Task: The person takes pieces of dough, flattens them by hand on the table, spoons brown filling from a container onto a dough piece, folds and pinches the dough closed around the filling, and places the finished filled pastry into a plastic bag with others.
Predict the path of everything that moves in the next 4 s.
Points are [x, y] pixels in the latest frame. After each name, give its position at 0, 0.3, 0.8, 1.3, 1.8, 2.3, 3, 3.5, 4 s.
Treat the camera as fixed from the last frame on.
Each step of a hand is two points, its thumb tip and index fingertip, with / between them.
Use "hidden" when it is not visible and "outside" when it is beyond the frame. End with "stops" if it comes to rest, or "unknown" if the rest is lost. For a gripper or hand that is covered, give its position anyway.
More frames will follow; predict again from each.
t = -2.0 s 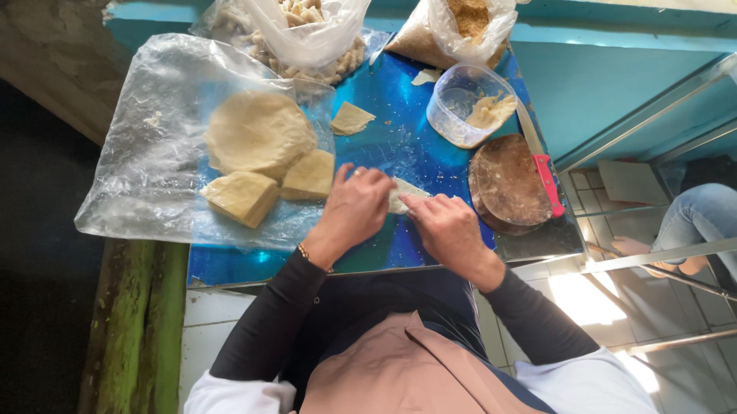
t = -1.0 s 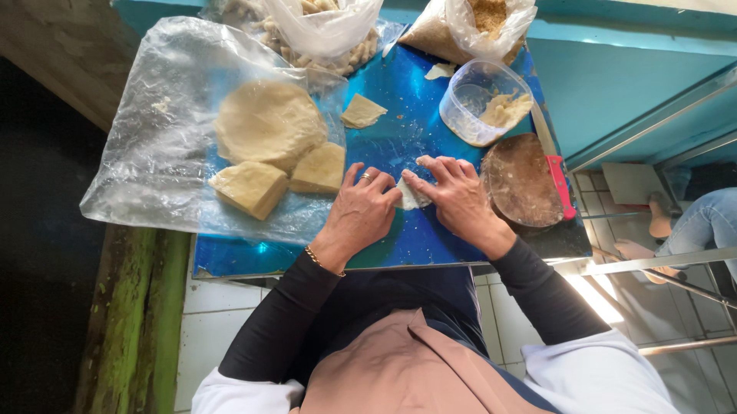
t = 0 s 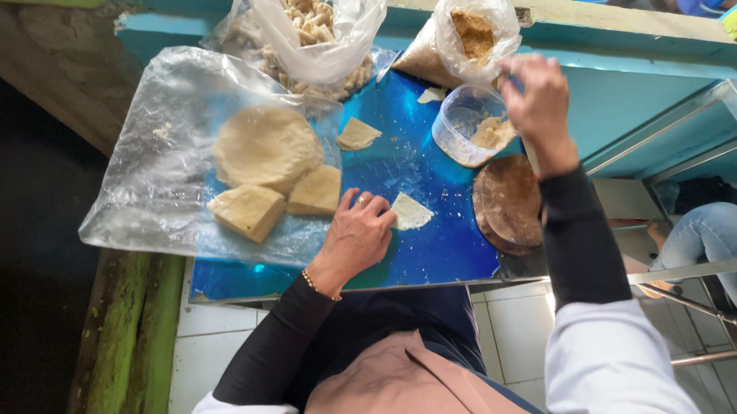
small white plastic spoon: hidden hidden hidden hidden [483, 40] [485, 43] [489, 47] [492, 48] [433, 182]
right hand: [497, 85]/[490, 71] [473, 57]/[472, 55] [472, 53]/[475, 47] [459, 42]/[455, 43] [492, 41]/[492, 38] [462, 51]/[455, 49] [501, 51]/[502, 44] [504, 53]/[504, 46] [459, 185]/[451, 181]

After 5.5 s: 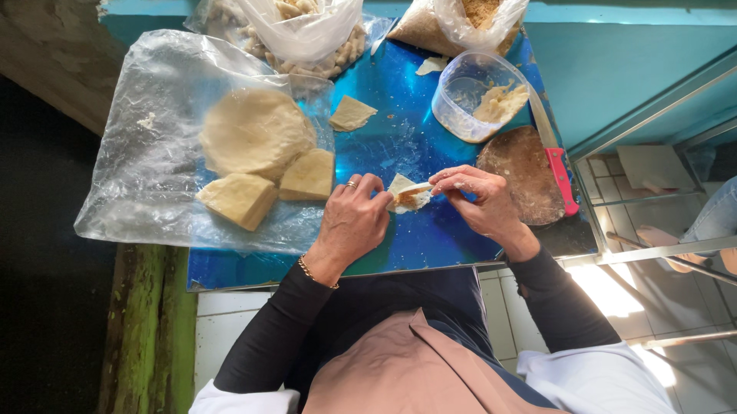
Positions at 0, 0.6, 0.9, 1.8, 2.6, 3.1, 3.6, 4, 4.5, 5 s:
thin dough wrapper piece: [407, 194] [407, 194] [407, 194] [405, 192] [399, 183] [398, 182] [398, 178] [399, 177] [396, 178] [399, 170]
small white plastic spoon: [415, 191] [494, 20] [484, 22] [485, 9] stops
left hand: [382, 209]/[385, 204] [385, 208]/[377, 205] [385, 206]/[377, 205] [391, 204]/[389, 196] [394, 191]/[392, 189] [390, 181]/[383, 173] [394, 184]/[391, 184] [396, 188]/[393, 186] [393, 180]/[391, 177] [392, 173]/[389, 173]
right hand: [448, 192]/[438, 190] [530, 26]/[522, 16] outside [422, 197]/[425, 189] [403, 194]/[405, 188] [406, 203]/[407, 193] [403, 189]/[407, 184] [401, 182]/[403, 178] [403, 179]/[406, 175] [406, 173]/[406, 167]

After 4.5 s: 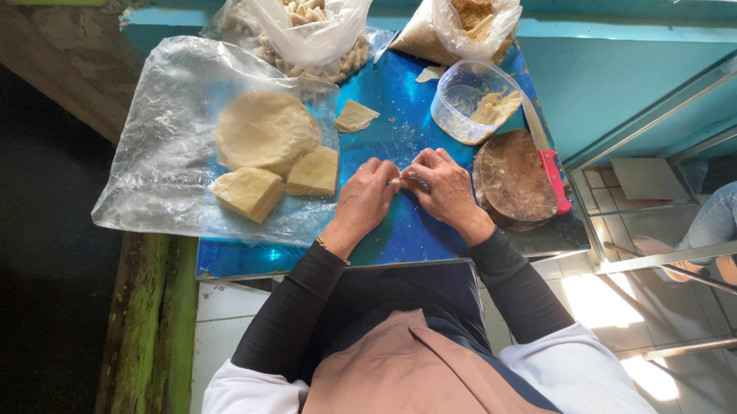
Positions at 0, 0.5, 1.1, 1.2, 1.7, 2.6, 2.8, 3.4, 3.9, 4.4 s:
thin dough wrapper piece: [397, 181] [400, 173] [398, 169] [386, 150] hidden hidden hidden hidden hidden hidden
thin dough wrapper piece: [355, 116] [355, 116] [355, 116] [355, 116] [355, 116] [377, 154] [384, 154] [351, 136] [393, 156] [436, 154]
thin dough wrapper piece: hidden hidden hidden hidden hidden [382, 160] [387, 159] [403, 161] [388, 185] [392, 172]
left hand: [394, 182]/[392, 180] [393, 176]/[390, 176] [395, 163]/[392, 174] [376, 151]/[389, 170] [402, 183]/[390, 191] [374, 148]/[375, 149] [377, 152]/[379, 151] [344, 141]/[346, 141] [386, 159]/[388, 157] [378, 194]/[389, 186]
right hand: [404, 182]/[406, 177] [407, 175]/[406, 169] [404, 175]/[398, 161] [396, 151]/[391, 138] outside [389, 154]/[385, 151] [399, 146]/[391, 148] [404, 165]/[409, 159] [399, 178]/[407, 155] [442, 152]/[440, 146]

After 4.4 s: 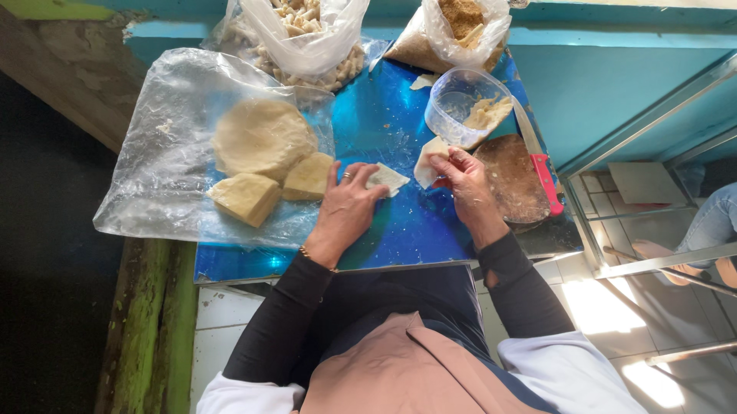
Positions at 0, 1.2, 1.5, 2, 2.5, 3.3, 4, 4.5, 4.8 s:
thin dough wrapper piece: [431, 161] [393, 200] stops
left hand: [374, 200]/[385, 193] [374, 208]/[376, 203] [375, 208]/[377, 202] [374, 207]/[376, 202] [375, 207]/[377, 202] [376, 204]/[377, 199] [375, 205]/[376, 202] [372, 211]/[379, 199] [374, 218]/[379, 204]
right hand: [437, 159]/[435, 153] [458, 145]/[470, 125] [465, 153]/[472, 127] [474, 144]/[476, 135] [446, 141]/[442, 128] [411, 195]/[385, 182] [415, 157]/[389, 151] [500, 75]/[501, 55] [460, 36]/[465, 41]

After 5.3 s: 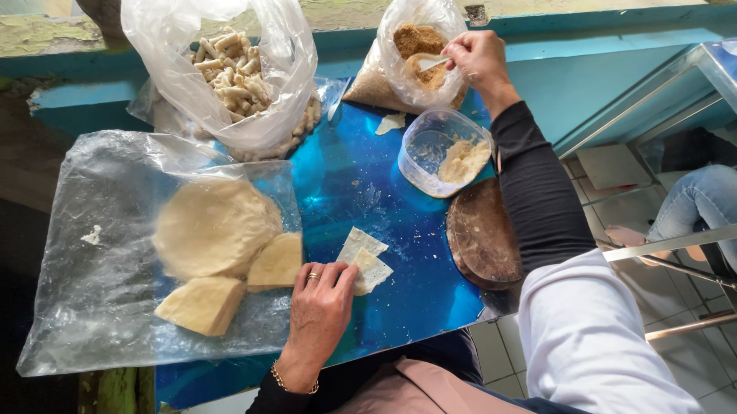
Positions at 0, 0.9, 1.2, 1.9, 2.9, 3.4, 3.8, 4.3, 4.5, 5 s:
small white plastic spoon: [430, 63] [448, 59] [443, 94] [377, 250] [378, 256] [389, 235] [444, 45] [427, 76] stops
left hand: [349, 283]/[353, 268] [349, 279]/[353, 268] [350, 278]/[354, 264] [349, 271]/[359, 258] [352, 276]/[363, 265] [343, 271]/[351, 259] [349, 281]/[355, 267] [345, 274]/[337, 274] stops
right hand: [445, 41]/[440, 47] [473, 47]/[466, 51] [475, 86]/[466, 90] [405, 231]/[398, 230] [402, 242]/[396, 237] [424, 212]/[416, 215] [467, 35]/[461, 33] [394, 218]/[398, 214] [390, 261]/[396, 253] [381, 256]/[384, 251]

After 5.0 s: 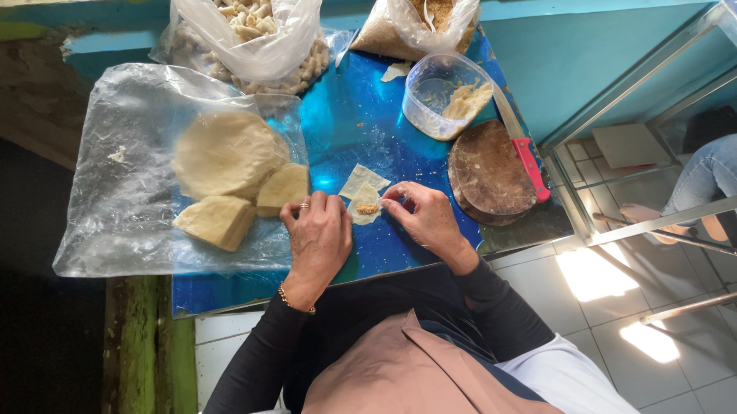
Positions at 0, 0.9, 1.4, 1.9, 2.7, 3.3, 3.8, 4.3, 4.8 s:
thin dough wrapper piece: [366, 205] [369, 203] [372, 200] [391, 223] [391, 222] [388, 212] [386, 211] [392, 218] [391, 217]
left hand: [347, 213]/[340, 211] [352, 207]/[347, 208] [356, 206]/[351, 209] [377, 227]/[370, 229] [384, 234]/[385, 228] [383, 227]/[384, 224] [378, 213]/[372, 205] [385, 228]/[384, 228] [383, 227]/[383, 222]
right hand: [383, 200]/[386, 197] [386, 197]/[386, 189] [390, 197]/[389, 190] [411, 216]/[407, 204] [399, 222]/[401, 210] [396, 231]/[394, 222] stops

